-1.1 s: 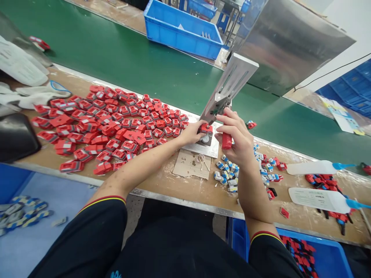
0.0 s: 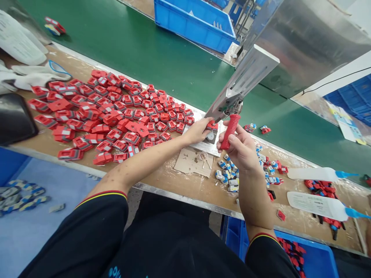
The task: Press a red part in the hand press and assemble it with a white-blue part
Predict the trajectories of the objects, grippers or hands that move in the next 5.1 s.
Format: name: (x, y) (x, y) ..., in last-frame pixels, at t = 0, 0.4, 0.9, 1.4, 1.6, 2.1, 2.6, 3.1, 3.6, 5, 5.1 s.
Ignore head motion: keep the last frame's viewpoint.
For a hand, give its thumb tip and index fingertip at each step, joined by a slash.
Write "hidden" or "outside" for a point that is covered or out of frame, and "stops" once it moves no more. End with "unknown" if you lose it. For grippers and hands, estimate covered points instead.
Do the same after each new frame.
red press lever handle: (230, 132) (231, 132) (226, 131) (221, 126) stops
thin applicator stick: (205, 161) (205, 161) (205, 161) (205, 161) (205, 161) (205, 161) (205, 160) (205, 160) (205, 160) (219, 152) (223, 151)
red plastic toy shell: hidden hidden hidden hidden hidden hidden hidden hidden (174, 143) (195, 139) (196, 141)
left hand: (208, 130)/(215, 120) (208, 131)/(215, 121) (207, 131)/(215, 122) (208, 131)/(214, 122) (208, 131)/(213, 122) (207, 131)/(209, 123) (204, 131)/(209, 122) (209, 131)/(214, 119) (171, 149)/(177, 142) (201, 144)/(195, 137) (203, 147)/(199, 139)
right hand: (228, 135)/(223, 124) (227, 135)/(222, 124) (215, 137)/(215, 128) (223, 133)/(225, 125) (246, 142)/(242, 137) (217, 153)/(212, 154) (209, 158)/(208, 157) (208, 158)/(206, 158) (206, 159)/(204, 161) (219, 150)/(221, 152) (224, 151)/(225, 153)

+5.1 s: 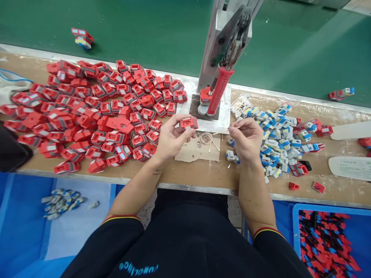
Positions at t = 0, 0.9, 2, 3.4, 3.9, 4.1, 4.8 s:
thin applicator stick: (231, 127) (212, 135) (214, 134) (212, 135) (210, 137) stops
red plastic toy shell: (188, 124) (188, 126) (200, 139) (197, 135) stops
left hand: (198, 130)/(193, 120) (199, 134)/(191, 119) (210, 148)/(204, 134) (207, 143)/(202, 131) stops
right hand: (230, 128)/(234, 129) (213, 131)/(218, 133) (223, 133)/(228, 133) (214, 135)/(217, 137) (217, 135)/(223, 136) stops

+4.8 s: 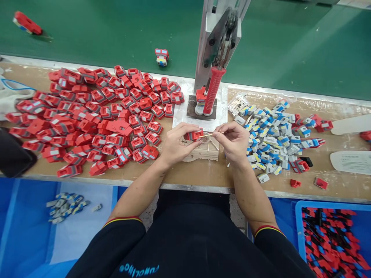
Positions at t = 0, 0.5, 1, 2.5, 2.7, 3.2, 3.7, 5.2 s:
thin applicator stick: (206, 136) (214, 133) (207, 134) (207, 134) (208, 135) (209, 143) stops
red plastic toy shell: (195, 135) (194, 135) (193, 133) (194, 136) (194, 137) (188, 131) (187, 124) (192, 133)
white-blue plastic part: hidden hidden hidden hidden hidden hidden (245, 125) (197, 138)
left hand: (204, 141)/(201, 132) (203, 140)/(200, 130) (202, 138)/(198, 129) (202, 140)/(200, 133) (202, 140)/(199, 133) (197, 136)/(193, 127) (195, 133)/(189, 119) (204, 149)/(199, 125)
right hand: (212, 133)/(218, 134) (221, 129)/(226, 131) (208, 136)/(210, 138) (209, 135)/(212, 138) (210, 135)/(213, 138) (254, 123)/(256, 117) (237, 129)/(233, 121) (201, 142)/(193, 136)

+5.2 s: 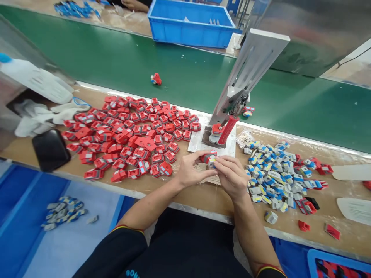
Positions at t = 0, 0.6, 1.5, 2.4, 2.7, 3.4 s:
red plastic toy shell: (208, 158) (225, 178) (224, 179) (224, 186) (202, 144) (206, 139)
white-blue plastic part: (212, 162) (228, 190) (225, 189) (226, 198) hidden hidden
left hand: (217, 173)/(214, 152) (224, 200)/(225, 173) (224, 197)/(224, 173) (225, 204)/(221, 181) (201, 155)/(205, 147) (202, 149)/(207, 141)
right hand: (214, 166)/(211, 161) (241, 175)/(214, 170) (234, 172)/(216, 172) (243, 174)/(224, 181) (238, 148)/(223, 146) (361, 79)/(343, 46)

